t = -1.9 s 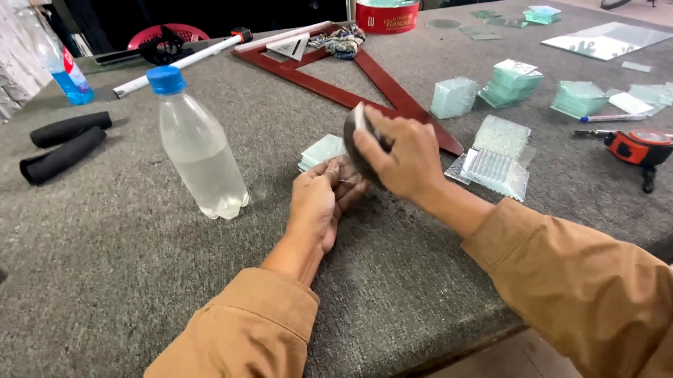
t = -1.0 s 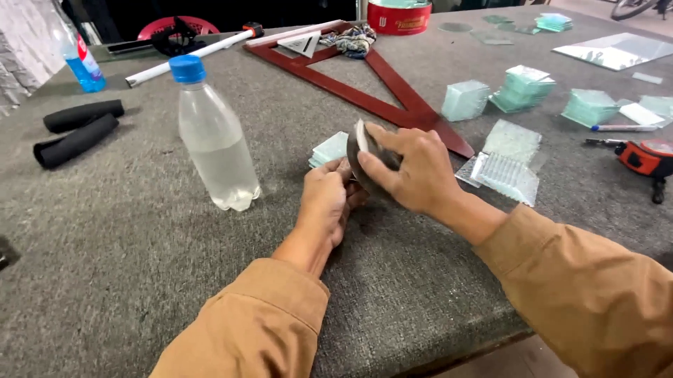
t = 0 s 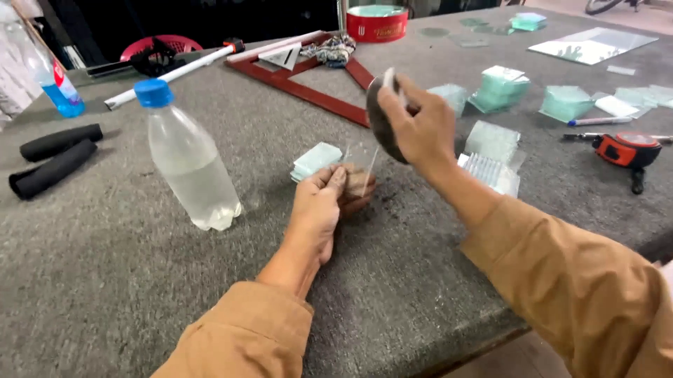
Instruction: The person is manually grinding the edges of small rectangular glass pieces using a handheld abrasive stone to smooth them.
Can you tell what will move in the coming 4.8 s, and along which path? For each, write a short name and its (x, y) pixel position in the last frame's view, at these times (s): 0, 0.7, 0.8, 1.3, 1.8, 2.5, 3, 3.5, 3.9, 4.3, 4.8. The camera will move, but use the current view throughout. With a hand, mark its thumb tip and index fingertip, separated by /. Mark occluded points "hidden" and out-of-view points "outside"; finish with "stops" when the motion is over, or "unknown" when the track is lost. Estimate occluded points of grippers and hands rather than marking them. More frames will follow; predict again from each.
half-round abrasive stone: (384, 117) (370, 135) (350, 146) (354, 137) (347, 153) (344, 155) (356, 145) (342, 157) (355, 146) (378, 120) (355, 133)
small clear glass piece: (359, 170) (327, 161) (318, 160) (339, 175) (327, 177) (321, 178) (332, 181) (322, 187) (334, 178) (337, 170) (336, 161)
left hand: (338, 167)/(349, 164) (337, 159)/(321, 159) (326, 158)/(313, 154) (324, 163)/(335, 166) (321, 163)/(331, 164) (319, 169)/(325, 170) (315, 171)/(324, 171) (318, 171)/(328, 172) (314, 169)/(324, 168) (321, 163)/(329, 158) (328, 160)/(340, 148)
right hand: (372, 95)/(387, 79) (375, 117)/(367, 94) (349, 143)/(361, 108) (346, 128)/(358, 104) (339, 151)/(353, 121) (332, 155)/(345, 128) (358, 148)/(366, 123) (344, 155)/(347, 129) (347, 136)/(355, 112) (386, 95)/(377, 79) (367, 120)/(362, 83)

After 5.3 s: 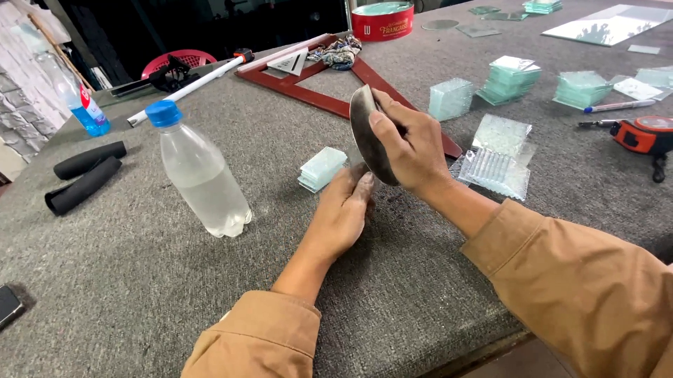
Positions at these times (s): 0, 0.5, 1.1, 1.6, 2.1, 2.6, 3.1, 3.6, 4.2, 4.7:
half-round abrasive stone: (368, 135) (363, 152) (361, 150) (362, 144) (347, 161) (360, 157) (355, 163) (363, 150) (351, 160) (345, 146)
left hand: (371, 172)/(384, 178) (362, 191)/(362, 187) (360, 193)/(360, 191) (361, 197)/(359, 194) (367, 195)/(366, 185) (364, 213)/(355, 171) (358, 200)/(353, 198) (362, 197)/(357, 194) (350, 198)/(356, 193) (336, 172)/(345, 167)
right hand: (373, 112)/(370, 86) (364, 130)/(365, 114) (359, 121)/(360, 113) (363, 113)/(357, 118) (377, 120)/(375, 114) (372, 137)/(358, 120) (358, 134)/(352, 125) (368, 121)/(364, 119) (348, 146)/(351, 116) (343, 153)/(349, 108)

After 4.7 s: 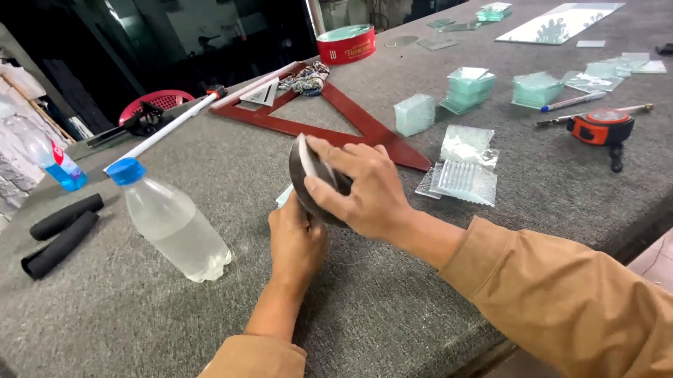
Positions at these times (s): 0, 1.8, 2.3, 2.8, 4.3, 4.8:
half-round abrasive stone: (310, 178) (615, 124) outside outside outside outside
water bottle with blue cap: (172, 226) hidden hidden outside hidden hidden
right hand: (308, 186)/(310, 142) outside/(607, 94) outside outside outside unknown

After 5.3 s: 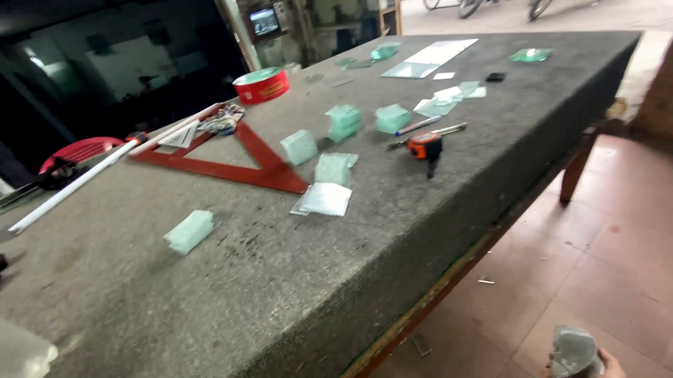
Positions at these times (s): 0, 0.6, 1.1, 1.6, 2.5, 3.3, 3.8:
half-round abrasive stone: (574, 352) (563, 346) (566, 329) (570, 309) (177, 196) (206, 191) (207, 195)
water bottle with blue cap: (21, 354) outside stops
small patterned glass piece: (301, 204) (298, 202) (303, 196) (248, 224) (185, 226) (212, 225) (205, 227)
left hand: (101, 323)/(63, 303) (286, 211)/(283, 214) (293, 208)/(292, 202) (228, 221)/(229, 206) (203, 218)/(206, 210) (225, 232)/(217, 238) (212, 229)/(214, 218)
right hand: (621, 354)/(586, 345) (607, 333)/(571, 326) unknown

